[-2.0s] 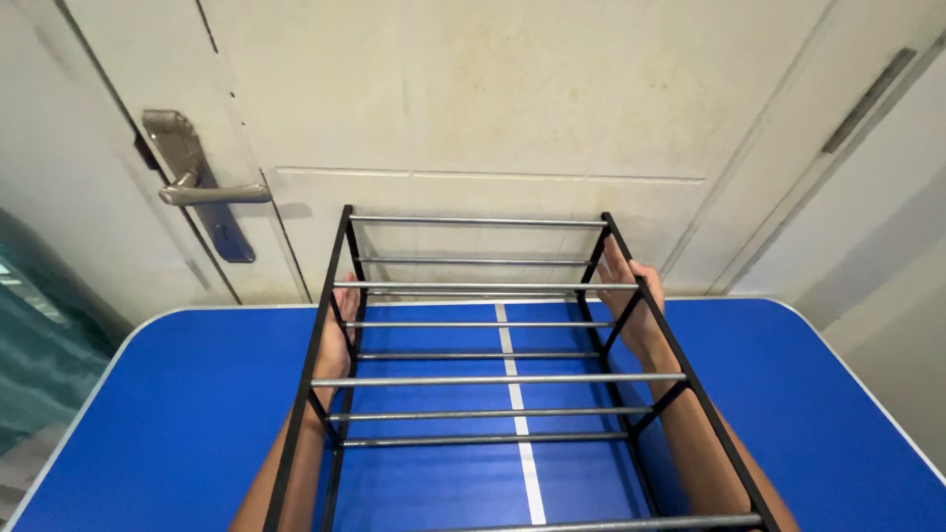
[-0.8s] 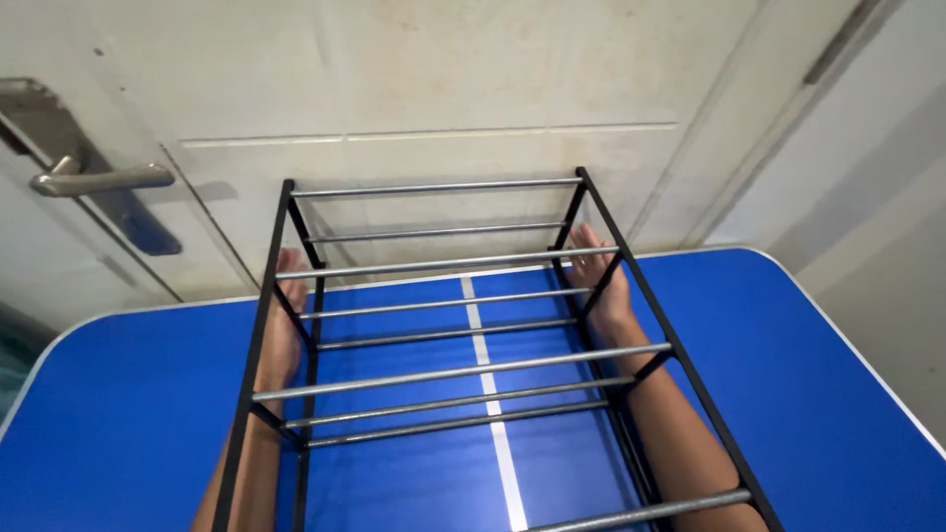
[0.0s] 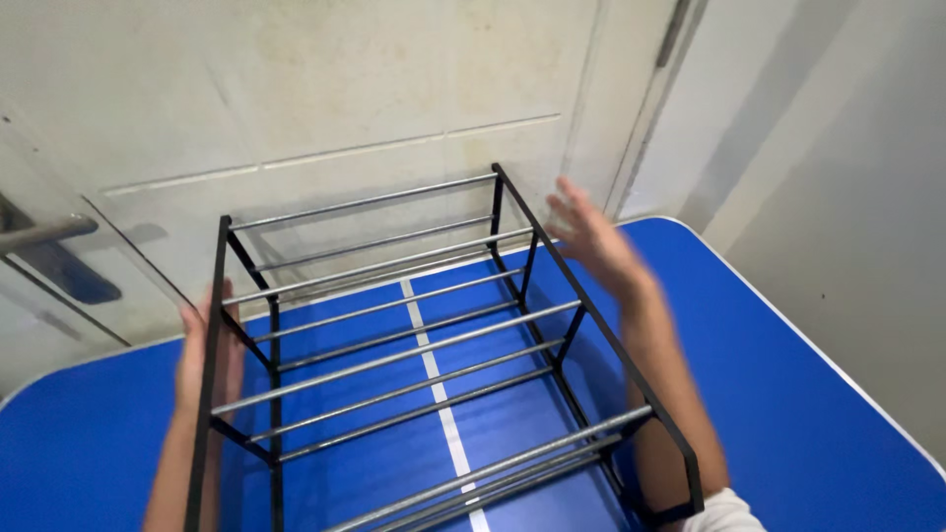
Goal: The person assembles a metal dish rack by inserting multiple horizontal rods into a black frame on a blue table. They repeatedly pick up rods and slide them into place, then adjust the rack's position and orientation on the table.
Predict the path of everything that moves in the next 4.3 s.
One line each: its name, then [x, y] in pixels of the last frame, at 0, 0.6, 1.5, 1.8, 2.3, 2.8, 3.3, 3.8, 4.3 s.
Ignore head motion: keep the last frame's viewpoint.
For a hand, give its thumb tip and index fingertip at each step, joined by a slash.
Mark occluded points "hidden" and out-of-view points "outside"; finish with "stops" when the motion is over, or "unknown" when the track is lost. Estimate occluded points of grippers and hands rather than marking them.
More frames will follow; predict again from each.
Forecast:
black metal rack with silver bars: [414, 352] [414, 352] [414, 352] [429, 384] [429, 363] [434, 361] [417, 316] [404, 334] [396, 255]
silver metal rod: [495, 470] [495, 470] [495, 470] [448, 524] [448, 457] [458, 427] [355, 121] [357, 117] [334, 60]
silver metal rod: [510, 485] [510, 485] [510, 485] [450, 525] [449, 481] [462, 476] [406, 169] [400, 163] [366, 94]
left hand: [183, 310]/[222, 277] [104, 461]/[183, 388] [161, 456]/[228, 401] [129, 465]/[220, 382] [208, 468]/[261, 412] [220, 467]/[258, 423] [16, 515]/[140, 396] outside [365, 466]/[329, 408]
right hand: [580, 194]/[561, 180] [694, 330]/[638, 288] [642, 356]/[589, 327] [669, 344]/[602, 307] [613, 368]/[573, 347] [592, 371]/[585, 348] [697, 289]/[667, 280] [636, 420]/[674, 402] [519, 418]/[516, 355]

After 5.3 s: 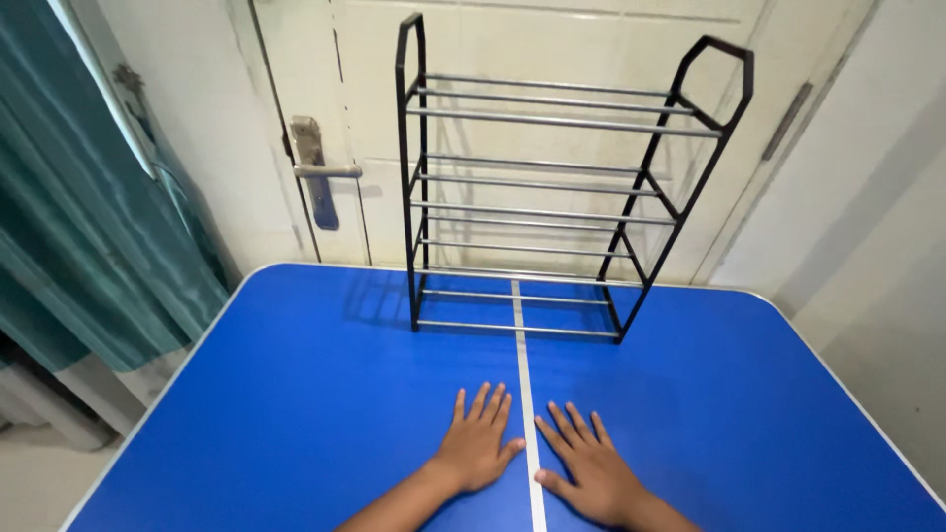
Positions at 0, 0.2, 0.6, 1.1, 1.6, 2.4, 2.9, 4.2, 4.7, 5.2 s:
black metal rack with silver bars: [535, 199] [535, 199] [535, 199] [535, 199] [535, 199] [551, 223] [569, 275] [526, 321] [516, 319] [505, 318]
silver metal rod: [547, 84] [547, 84] [547, 84] [547, 84] [547, 84] [560, 93] [586, 191] [530, 344] [519, 349] [501, 337]
silver metal rod: [554, 100] [554, 100] [554, 100] [554, 100] [554, 100] [574, 138] [580, 279] [520, 387] [515, 389] [509, 380]
left hand: [522, 444]/[505, 395] [519, 449]/[504, 403] [521, 444]/[503, 401] [522, 445]/[505, 401] [506, 326]/[502, 292] [501, 321]/[505, 311] [525, 403]/[544, 384] [465, 430]/[480, 416] [469, 437]/[483, 421] [400, 367]/[375, 327]
right hand: [539, 475]/[541, 418] [541, 478]/[543, 424] [551, 460]/[556, 406] [557, 456]/[558, 408] [538, 411]/[550, 358] [585, 272]/[591, 243] [578, 345]/[566, 326] [534, 377]/[524, 344] [535, 371]/[523, 350] [465, 362]/[464, 344]

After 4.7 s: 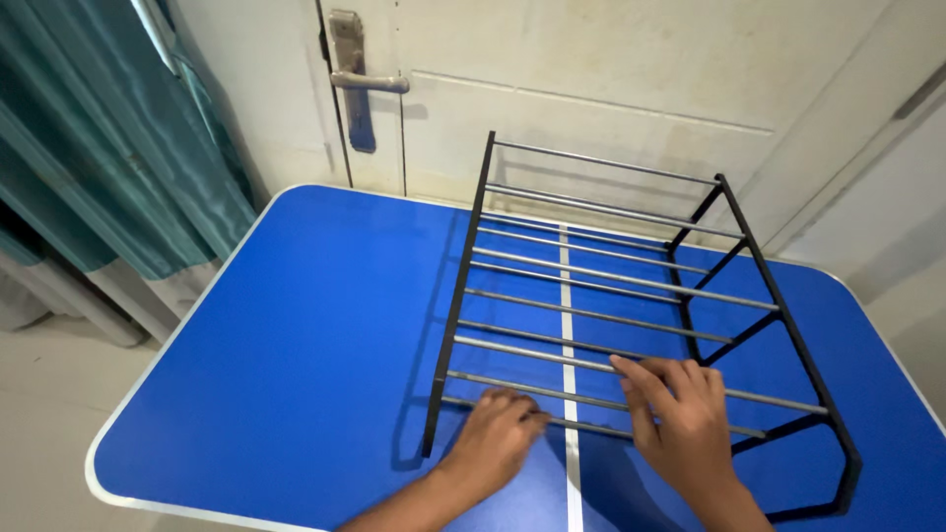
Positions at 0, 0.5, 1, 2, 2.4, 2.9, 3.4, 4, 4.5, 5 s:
black metal rack with silver bars: [599, 306] [593, 309] [595, 300] [602, 301] [605, 306] [606, 306] [611, 311] [611, 311] [627, 318] [621, 313]
silver metal rod: [628, 372] [623, 370] [598, 352] [609, 355] [622, 358] [635, 363] [643, 374] [651, 371] [655, 377] [627, 371]
left hand: [527, 434]/[545, 418] [471, 380]/[441, 323] [463, 376]/[449, 319] [457, 379]/[445, 325] [466, 384]/[449, 327] [464, 382]/[447, 327] [466, 380]/[445, 333] [676, 431]/[688, 387] [793, 441]/[819, 411] [785, 430]/[788, 415]
right hand: [627, 383]/[617, 358] [545, 368]/[546, 347] [459, 350]/[464, 334] [459, 359]/[492, 355] [464, 361]/[484, 351] [465, 360]/[478, 340] [658, 394]/[665, 355] [835, 425]/[803, 398] [812, 452]/[782, 428] [800, 450]/[775, 432]

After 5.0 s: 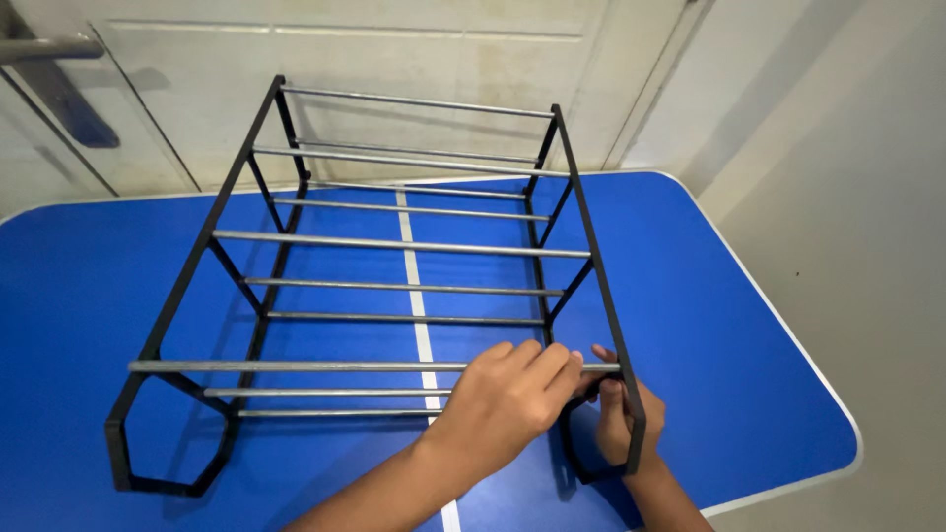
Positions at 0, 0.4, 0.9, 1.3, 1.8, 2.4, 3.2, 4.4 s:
silver metal rod: [377, 366] [356, 360] [268, 376] [292, 266] [421, 209] [458, 186] [469, 185] [601, 293]
left hand: [565, 380]/[564, 365] [557, 392]/[544, 387] [507, 363]/[502, 343] [466, 382]/[494, 367] [325, 278]/[298, 325] [243, 175]/[154, 147] [147, 195]/[91, 156] [445, 252]/[417, 187]
right hand: [609, 377]/[593, 359] [605, 388]/[594, 358] [620, 395]/[604, 361] [743, 332]/[730, 319] [669, 233]/[641, 209] [751, 178]/[781, 145] [789, 176]/[751, 203] [541, 254]/[542, 221]

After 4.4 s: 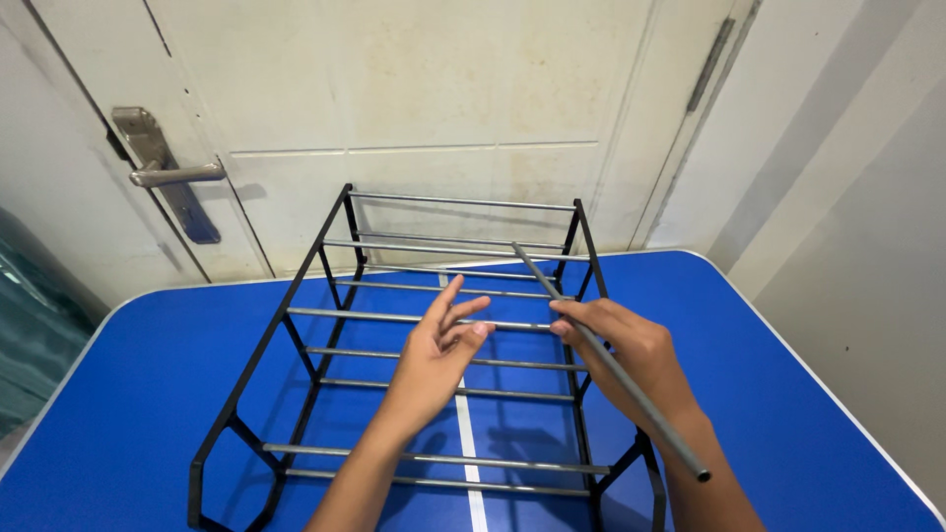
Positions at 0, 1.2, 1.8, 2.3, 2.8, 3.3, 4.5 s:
black metal rack with silver bars: [443, 352] [443, 352] [443, 352] [443, 352] [443, 352] [453, 358] [410, 352]
silver metal rod: [606, 358] [599, 372] [673, 261] [766, 288] [835, 163] [676, 347] [658, 378]
silver metal rod: [438, 460] [438, 460] [438, 460] [438, 460] [438, 460] [450, 463] [409, 451]
left hand: [480, 328]/[458, 276] [604, 470]/[648, 423] [553, 404]/[564, 386] [556, 408]/[564, 394] [529, 476]/[548, 419] [544, 459]/[543, 428] [535, 425]/[553, 398]
right hand: [556, 327]/[556, 300] [617, 281]/[581, 283] [703, 260]/[697, 253] [741, 272]/[738, 269] [811, 249]/[832, 230] [688, 364]/[694, 348] [664, 381]/[674, 364]

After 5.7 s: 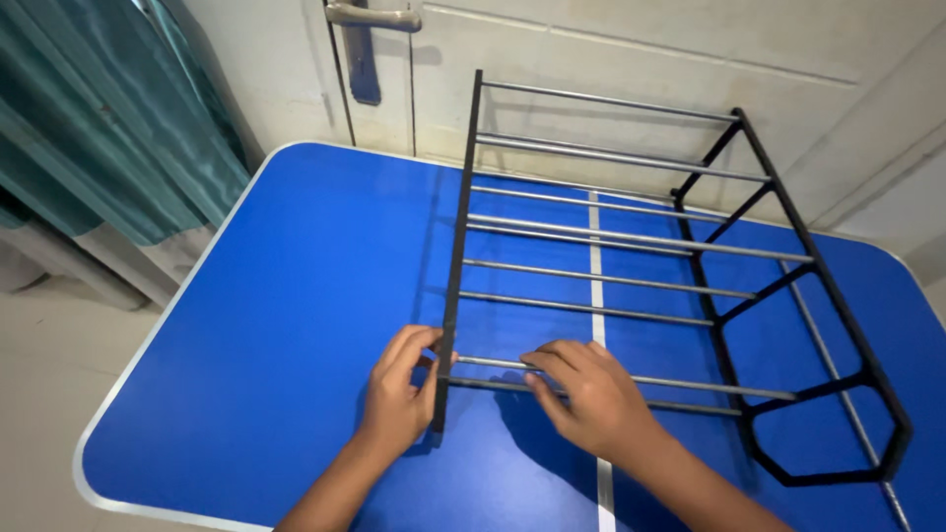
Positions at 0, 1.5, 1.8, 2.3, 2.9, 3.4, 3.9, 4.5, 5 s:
black metal rack with silver bars: [621, 273] [611, 261] [619, 270] [624, 274] [619, 277] [656, 283] [637, 275] stops
silver metal rod: [621, 378] [623, 369] [624, 373] [633, 378] [611, 373] [671, 386] [653, 378] [648, 350] [667, 354]
left hand: [448, 353]/[445, 335] [447, 352]/[444, 342] [455, 355]/[449, 344] [466, 362]/[455, 346] [356, 317]/[381, 307] [669, 432]/[678, 412] [720, 423]/[748, 405] [710, 406]/[726, 393] [730, 402]/[731, 392]
right hand: [529, 379]/[525, 359] [464, 377]/[497, 373] [465, 378]/[493, 370] [546, 365]/[563, 341] [868, 387]/[860, 380] [766, 427]/[757, 410] [762, 429]/[757, 413] [759, 431]/[761, 423] [763, 432]/[763, 424]

